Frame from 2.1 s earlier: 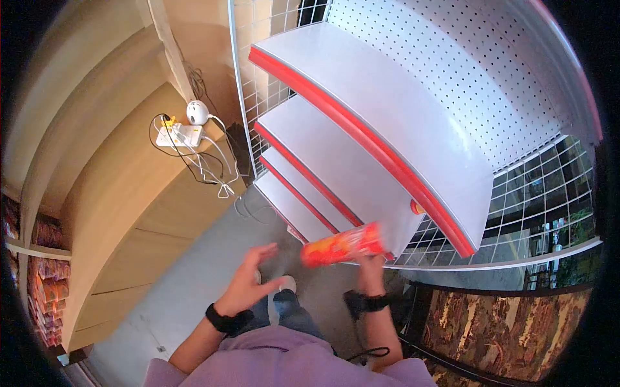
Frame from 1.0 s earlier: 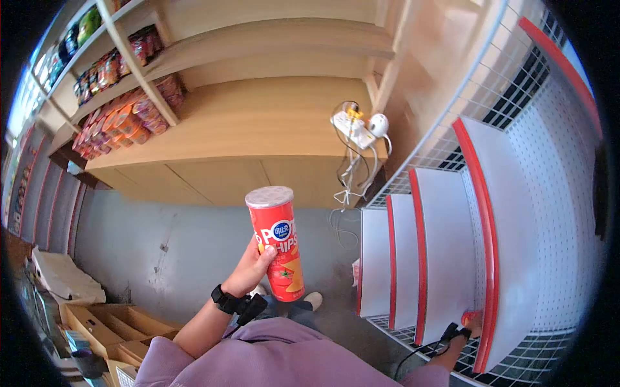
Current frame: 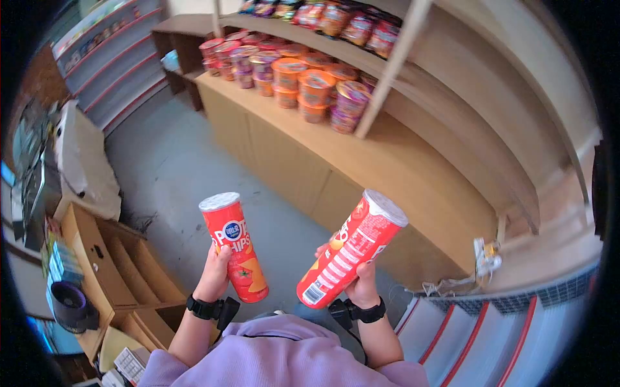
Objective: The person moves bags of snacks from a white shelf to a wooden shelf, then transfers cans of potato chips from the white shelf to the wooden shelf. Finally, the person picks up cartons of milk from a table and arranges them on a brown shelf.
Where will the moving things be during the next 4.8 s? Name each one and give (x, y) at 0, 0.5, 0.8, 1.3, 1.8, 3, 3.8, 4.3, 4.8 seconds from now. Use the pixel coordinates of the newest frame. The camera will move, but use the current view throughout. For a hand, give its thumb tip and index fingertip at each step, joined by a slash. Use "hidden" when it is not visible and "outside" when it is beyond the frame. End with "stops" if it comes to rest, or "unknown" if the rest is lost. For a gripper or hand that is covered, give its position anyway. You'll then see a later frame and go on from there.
red potato chip can: (235, 248) (144, 162) (115, 148) (105, 86) (120, 50) (118, 32) (113, 33) (124, 21) (129, 16)
red potato chip can: (351, 250) (197, 113) (142, 96) (125, 61) (127, 46) (132, 21) (144, 0) stops
left hand: (225, 241)/(237, 232) (140, 163)/(150, 163) (112, 151)/(121, 152) (104, 88)/(114, 92) (119, 52)/(127, 56) (115, 34)/(120, 36) (111, 34)/(114, 38) (122, 23)/(124, 24) (128, 17)/(129, 20)
right hand: (362, 266)/(341, 231) (213, 110)/(212, 118) (157, 98)/(157, 96) (131, 68)/(136, 64) (134, 45)/(134, 49) (133, 25)/(135, 24) (145, 2)/outside (149, 1)/outside (152, 0)/outside

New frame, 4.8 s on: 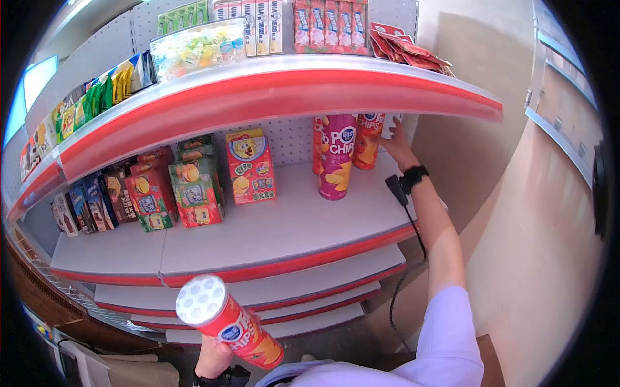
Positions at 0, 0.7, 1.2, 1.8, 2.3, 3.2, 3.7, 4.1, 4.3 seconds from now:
red potato chip can: (232, 325) (322, 283) (399, 154) (381, 146) stops
left hand: (224, 342)/(236, 307) (310, 294)/(302, 264) (254, 322)/(256, 312) (212, 339)/(214, 332) (197, 345)/(200, 339) outside unknown
right hand: (372, 138)/(387, 119) (330, 327)/(332, 276) (390, 179)/(400, 150) (376, 177)/(379, 149) (393, 214)/(411, 175) outside unknown

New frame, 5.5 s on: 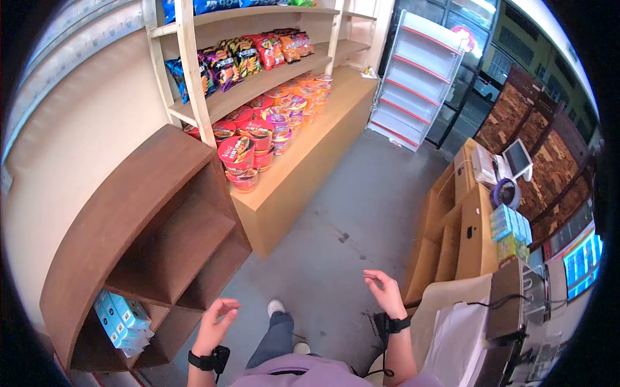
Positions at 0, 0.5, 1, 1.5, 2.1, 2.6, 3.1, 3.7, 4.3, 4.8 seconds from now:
left hand: (236, 311)/(236, 303) (244, 197)/(243, 191) (254, 167)/(232, 157) (260, 176)/(229, 175) (281, 230)/(264, 241) (389, 225)/(386, 238) (469, 208)/(473, 215) (493, 209)/(505, 207) (497, 219)/(508, 219) (496, 217)/(507, 216)
right hand: (369, 280)/(368, 271) (338, 189)/(336, 183) (335, 136)/(331, 132) (289, 117)/(285, 117) (262, 141)/(255, 142) (304, 192)/(302, 199) (471, 219)/(474, 223) (505, 214)/(509, 214) (500, 225)/(506, 220) (499, 221)/(506, 217)

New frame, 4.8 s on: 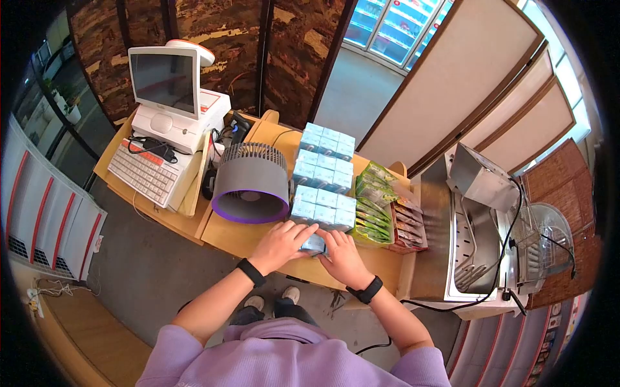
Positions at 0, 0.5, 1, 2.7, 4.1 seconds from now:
blue milk carton six-pack: (324, 209) (315, 205) (318, 195) outside hidden
left hand: (306, 253)/(314, 226) (325, 261)/(323, 236) (324, 256)/(321, 239) (367, 366)/(384, 357) unknown
right hand: (322, 256)/(317, 231) (321, 220)/(319, 187) (325, 218)/(331, 178) outside unknown

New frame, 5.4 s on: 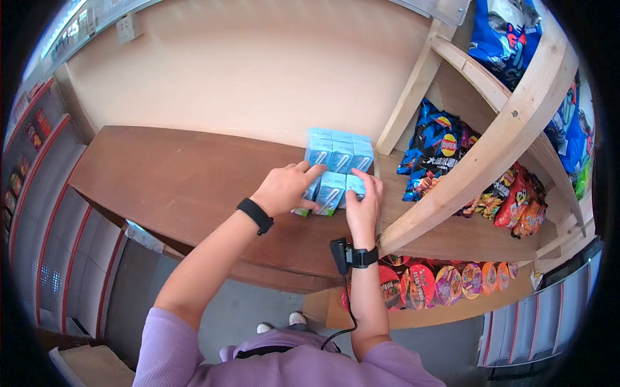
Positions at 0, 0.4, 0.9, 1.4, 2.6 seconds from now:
blue milk carton three-pack: (329, 193) (317, 196) (261, 148) (271, 142) (253, 154)
left hand: (318, 207)/(319, 170) (310, 204)/(307, 175) (257, 152)/(253, 128) (265, 148)/(266, 125) (179, 280)/(168, 256)
right hand: (352, 192)/(355, 173) (341, 197)/(335, 180) (285, 138)/(275, 125) (293, 147)/(291, 117) (291, 229)/(284, 198)

